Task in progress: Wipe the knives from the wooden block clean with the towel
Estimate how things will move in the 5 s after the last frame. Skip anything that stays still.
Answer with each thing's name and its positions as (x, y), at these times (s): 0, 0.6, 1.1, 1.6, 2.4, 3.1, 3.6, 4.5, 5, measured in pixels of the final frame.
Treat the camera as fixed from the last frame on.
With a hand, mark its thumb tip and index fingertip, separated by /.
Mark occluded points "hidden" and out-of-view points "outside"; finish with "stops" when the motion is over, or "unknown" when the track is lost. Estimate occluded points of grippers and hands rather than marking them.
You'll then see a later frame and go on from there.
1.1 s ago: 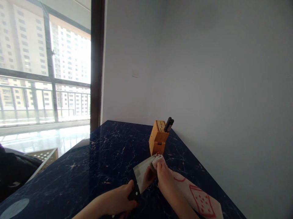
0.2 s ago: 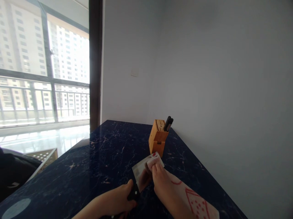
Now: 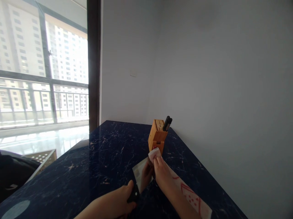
steel cleaver with black handle: (143, 174) (145, 173) (144, 174) (145, 176) (144, 175) (148, 175) stops
white towel with red pattern: (188, 193) (195, 193) (187, 188) (186, 187) (191, 188) (199, 193) (195, 194) (201, 197) (196, 194)
right hand: (158, 167)/(152, 160) (163, 167)/(158, 162) (161, 163)/(156, 156) (159, 163)/(154, 155) (161, 166)/(157, 163) (171, 162)/(169, 158) (164, 170)/(159, 165) (171, 156)/(170, 156) (164, 161)/(162, 161)

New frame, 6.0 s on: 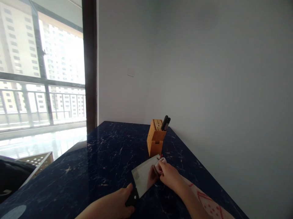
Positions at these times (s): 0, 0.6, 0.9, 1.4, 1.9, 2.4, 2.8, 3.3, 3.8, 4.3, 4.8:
steel cleaver with black handle: (145, 175) (145, 175) (146, 175) (148, 177) (143, 177) (142, 178) (152, 167) (152, 165) (152, 165) (148, 167) (149, 169)
white towel with red pattern: (201, 199) (205, 200) (203, 197) (198, 192) (181, 190) (180, 194) (181, 195) (177, 195) (180, 196) (189, 201) (193, 207)
left hand: (130, 209)/(134, 197) (130, 209)/(134, 196) (130, 209)/(135, 192) (131, 209)/(137, 192) (131, 209)/(137, 197) (133, 208)/(136, 197) (133, 208)/(135, 197) (133, 208)/(137, 195) (133, 206)/(136, 198) stops
right hand: (165, 175)/(160, 172) (168, 177)/(160, 171) (170, 168)/(163, 163) (168, 159)/(164, 157) (148, 171)/(142, 166) (144, 172)/(138, 169) (144, 180)/(139, 179) (140, 178)/(133, 175) (145, 180)/(139, 177) (149, 187)/(143, 185) (146, 191)/(142, 190)

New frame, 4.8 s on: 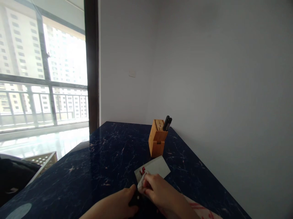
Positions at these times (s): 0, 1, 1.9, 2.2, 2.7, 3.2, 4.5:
steel cleaver with black handle: (151, 170) (150, 170) (152, 165) (145, 175) (153, 166) (151, 170) (139, 172)
white towel with red pattern: (196, 209) (194, 209) (188, 198) (185, 196) (187, 200) (198, 209) (200, 198)
left hand: (134, 208)/(138, 198) (133, 206)/(136, 196) (132, 207)/(138, 195) (133, 207)/(137, 198) (133, 206)/(138, 198) (134, 207)/(138, 196) (116, 199)/(119, 193)
right hand: (147, 192)/(144, 191) (149, 196)/(144, 196) (150, 177)/(144, 176) (150, 171)/(144, 167) (147, 183)/(142, 181) (148, 193)/(144, 193) (165, 162)/(160, 162)

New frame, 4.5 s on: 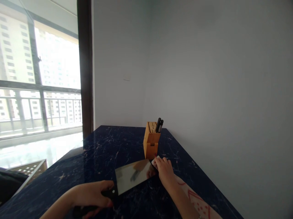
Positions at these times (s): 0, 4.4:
steel cleaver with black handle: (131, 175) (103, 174)
white towel with red pattern: (190, 196) (158, 177)
left hand: (107, 204)/(111, 198) (121, 169)/(120, 183)
right hand: (158, 164)/(153, 164) (137, 175)/(132, 174)

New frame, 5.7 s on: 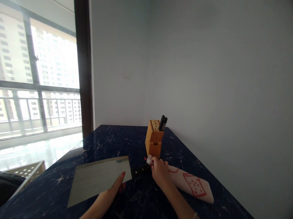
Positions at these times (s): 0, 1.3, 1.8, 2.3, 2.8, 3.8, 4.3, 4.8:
steel cleaver with black handle: (104, 176) (104, 177) (100, 173) (122, 149) (116, 155) (108, 157) (113, 161) (114, 162)
white towel with red pattern: (182, 181) (182, 184) (185, 184) (185, 184) (185, 184) (185, 185) (169, 180) (171, 181)
left hand: (124, 172)/(122, 189) (124, 171)/(123, 187) (119, 168)/(120, 180) (131, 177)/(131, 187) (122, 167)/(125, 158) (118, 164)/(118, 159) (127, 173)/(129, 170) (126, 171)/(127, 167)
right hand: (155, 165)/(151, 163) (151, 166)/(147, 164) (139, 175)/(136, 160) (141, 165)/(142, 164) (138, 170)/(139, 169) (155, 168)/(150, 166) (142, 168)/(137, 166) (143, 168)/(138, 165)

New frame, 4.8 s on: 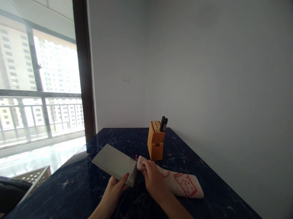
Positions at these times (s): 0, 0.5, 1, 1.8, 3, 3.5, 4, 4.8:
steel cleaver with black handle: (117, 164) (117, 165) (118, 165) (113, 162) (113, 164) (97, 158) (136, 149) (159, 116)
white towel with red pattern: (173, 181) (173, 182) (174, 183) (188, 186) (182, 183) (167, 181) stops
left hand: (129, 173)/(130, 169) (130, 173)/(130, 170) (131, 174)/(131, 169) (123, 169)/(121, 166) (123, 171)/(121, 168) (108, 161)/(108, 157) (124, 169)/(135, 171) (128, 177)/(127, 186)
right hand: (145, 169)/(141, 167) (144, 175)/(138, 174) (146, 172)/(141, 171) (158, 179)/(152, 173) (151, 180)/(146, 176) (139, 177)/(141, 163) (160, 136)/(158, 135) (167, 95)/(166, 96)

